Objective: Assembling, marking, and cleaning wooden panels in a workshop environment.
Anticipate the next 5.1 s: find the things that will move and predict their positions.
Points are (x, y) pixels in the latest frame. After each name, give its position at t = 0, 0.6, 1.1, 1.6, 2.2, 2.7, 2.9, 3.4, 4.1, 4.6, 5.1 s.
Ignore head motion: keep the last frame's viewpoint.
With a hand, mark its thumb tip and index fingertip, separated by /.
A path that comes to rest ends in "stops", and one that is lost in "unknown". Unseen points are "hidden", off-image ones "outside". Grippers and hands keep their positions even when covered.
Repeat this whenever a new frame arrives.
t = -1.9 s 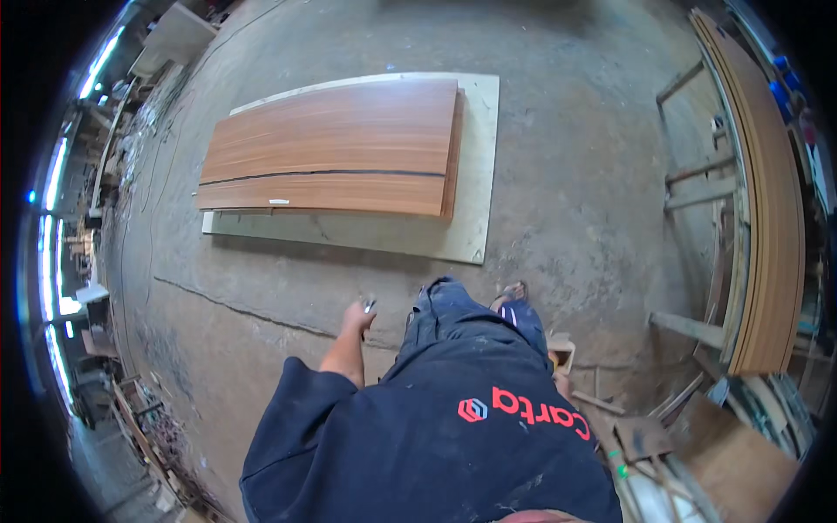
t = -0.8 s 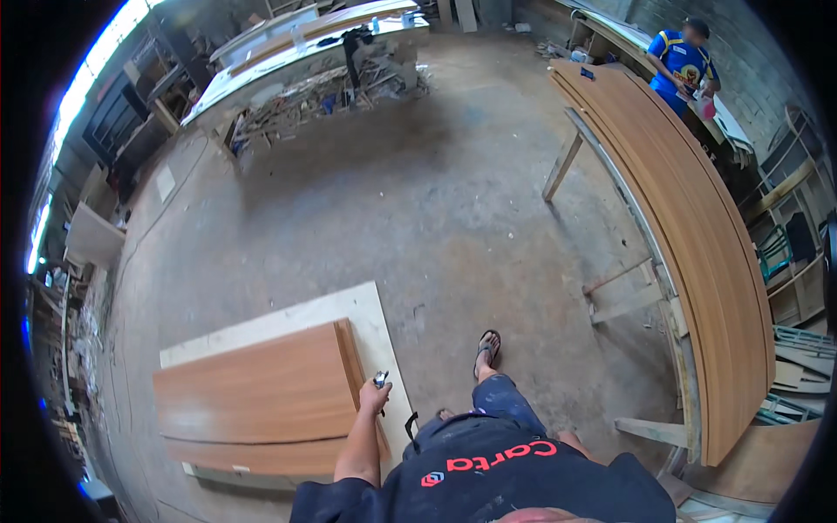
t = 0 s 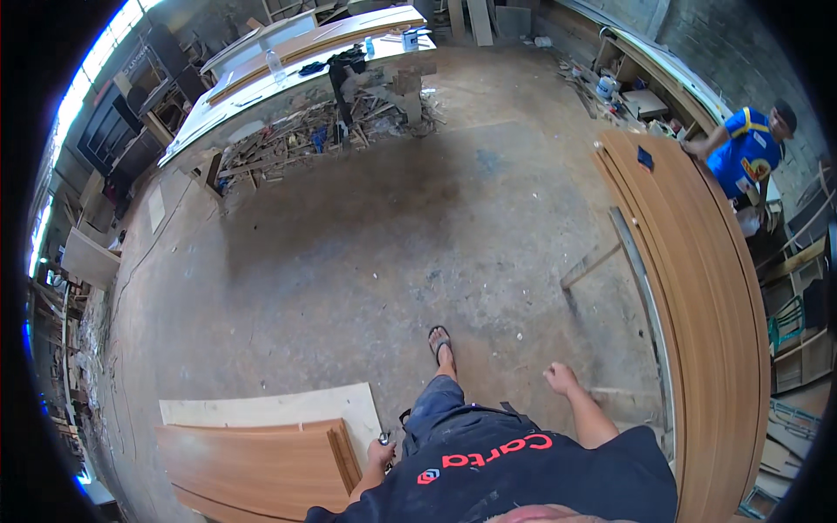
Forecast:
black-framed eyeglasses: (385, 439) (376, 216) (386, 221) (421, 107) (471, 50) (475, 29) (473, 21) (455, 12) outside outside outside
left hand: (393, 440)/(388, 443) (383, 222)/(376, 225) (393, 221)/(386, 228) (423, 108)/(418, 111) (474, 50)/(470, 51) (476, 29)/(472, 30) (474, 21)/(470, 22) (458, 11)/(457, 14) outside outside outside
right hand: (546, 375)/(551, 376) (520, 317)/(522, 321) (525, 182)/(529, 186) (520, 134)/(522, 139) (526, 106)/(529, 109) (521, 61)/(522, 64) (516, 67)/(518, 69) (503, 54)/(504, 56) (474, 28)/(475, 30) (452, 23)/(454, 25) (428, 19)/(429, 21)

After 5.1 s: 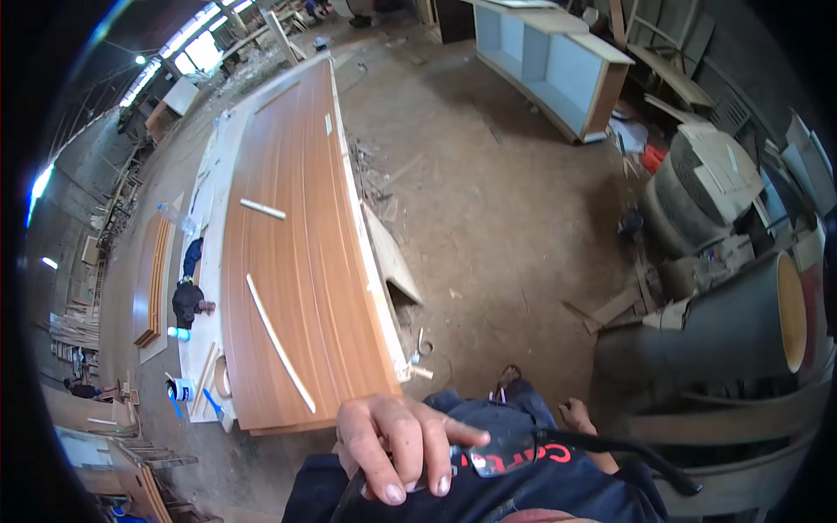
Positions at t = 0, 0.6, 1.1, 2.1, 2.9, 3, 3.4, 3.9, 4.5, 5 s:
black-framed eyeglasses: (455, 460) (412, 177) (319, 167) hidden hidden hidden hidden hidden hidden hidden
left hand: (376, 492)/(380, 500) (345, 242)/(338, 210) (212, 217)/(190, 199) (268, 209)/(250, 218) (337, 297)/(326, 331) (337, 319)/(330, 355) (343, 399)/(360, 432) (355, 422)/(366, 432) (356, 430)/(373, 441) (358, 428)/(373, 438)
right hand: (561, 408)/(562, 408) (555, 343)/(559, 343) (523, 277)/(527, 279) (324, 193)/(313, 185) (325, 224)/(305, 217) (325, 224)/(305, 217) (325, 212)/(305, 210) (316, 203)/(300, 200) (318, 201)/(305, 199) (319, 208)/(304, 208)

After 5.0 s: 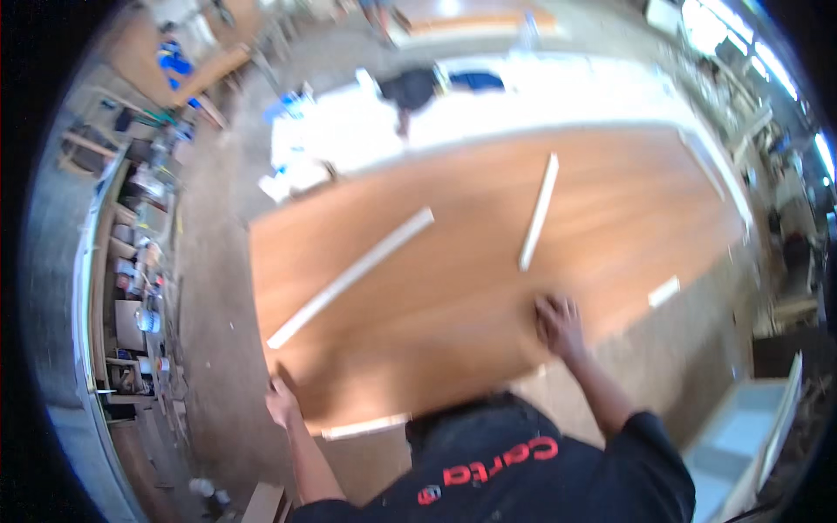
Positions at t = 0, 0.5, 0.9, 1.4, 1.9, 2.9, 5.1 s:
right hand: (537, 319)/(536, 298) (529, 320)/(527, 306) (506, 326)/(504, 313) (492, 332)/(488, 321) (475, 339)/(469, 326) (466, 340)/(465, 328) (500, 330)/(494, 323)

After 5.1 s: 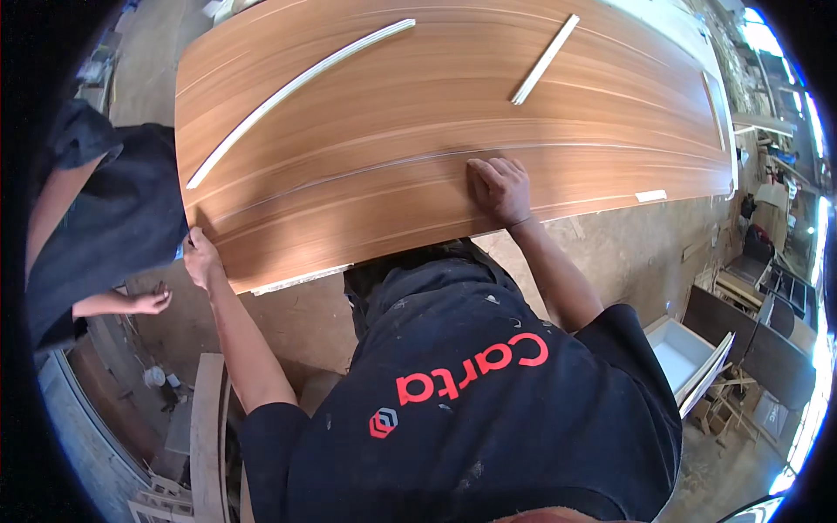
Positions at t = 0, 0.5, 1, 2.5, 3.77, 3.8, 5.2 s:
right hand: (476, 170)/(471, 160) (476, 169)/(471, 153) (473, 167)/(471, 153) (480, 168)/(472, 150) (476, 170)/(466, 153) (474, 171)/(464, 155) (541, 183)/(539, 164)

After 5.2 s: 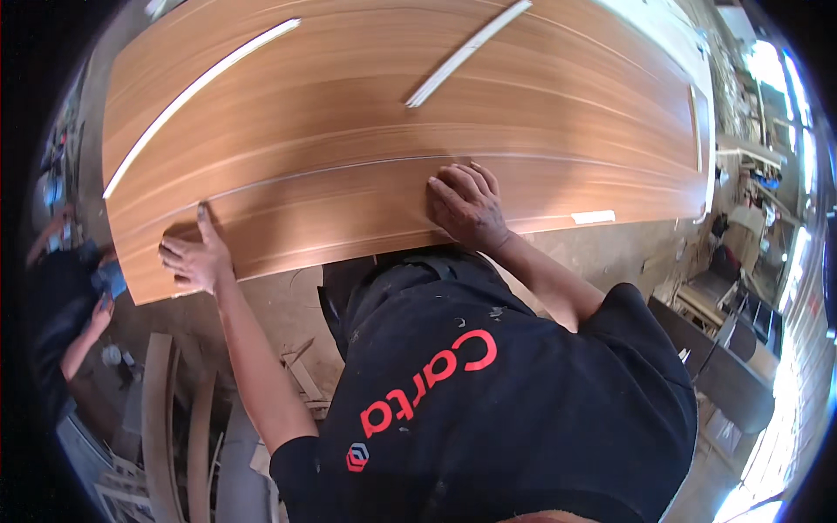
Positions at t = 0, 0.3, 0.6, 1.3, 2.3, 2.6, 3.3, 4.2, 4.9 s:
left hand: (204, 208)/(166, 240) (199, 211)/(166, 237) (195, 213)/(161, 240) (203, 204)/(166, 238) (204, 204)/(169, 238) (214, 206)/(175, 222) (202, 218)/(169, 211) (191, 213)/(161, 219) (257, 214)/(226, 190)
right hand: (437, 200)/(432, 178) (435, 202)/(431, 174) (434, 201)/(431, 171) (488, 183)/(494, 153) (495, 181)/(503, 151) (496, 178)/(511, 149) (491, 185)/(504, 155) (496, 184)/(503, 153) (497, 184)/(504, 155)

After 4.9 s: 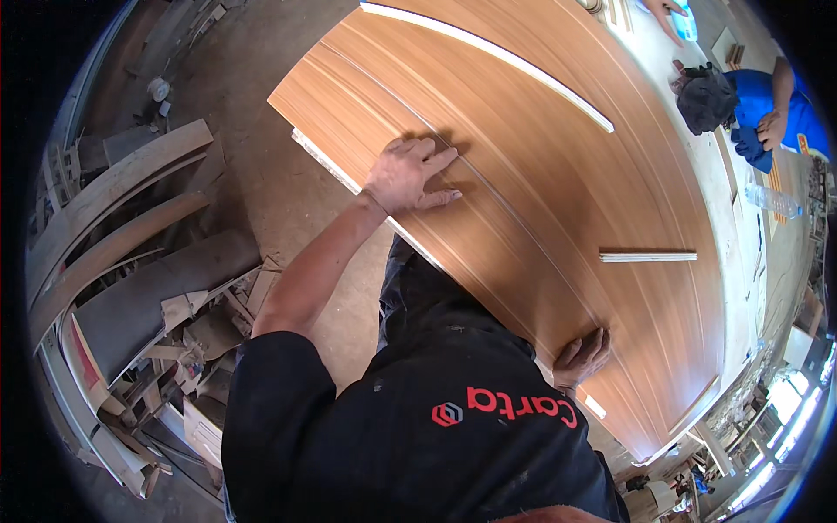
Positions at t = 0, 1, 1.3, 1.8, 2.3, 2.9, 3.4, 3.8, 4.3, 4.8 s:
left hand: (457, 195)/(457, 150) (449, 183)/(441, 146) (448, 178)/(439, 141) (431, 121)/(387, 78) (382, 67)/(351, 57) (370, 72)/(340, 57) (499, 208)/(482, 153) (512, 309)/(539, 269) (365, 182)/(333, 153) (439, 168)/(438, 133)
right hand: (578, 340)/(599, 328) (579, 342)/(599, 329) (578, 340)/(599, 327) (576, 335)/(599, 327) (573, 336)/(598, 327) (575, 338)/(598, 328) (576, 337)/(599, 327) (577, 334)/(600, 325) (577, 333)/(600, 325) (581, 320)/(599, 321)

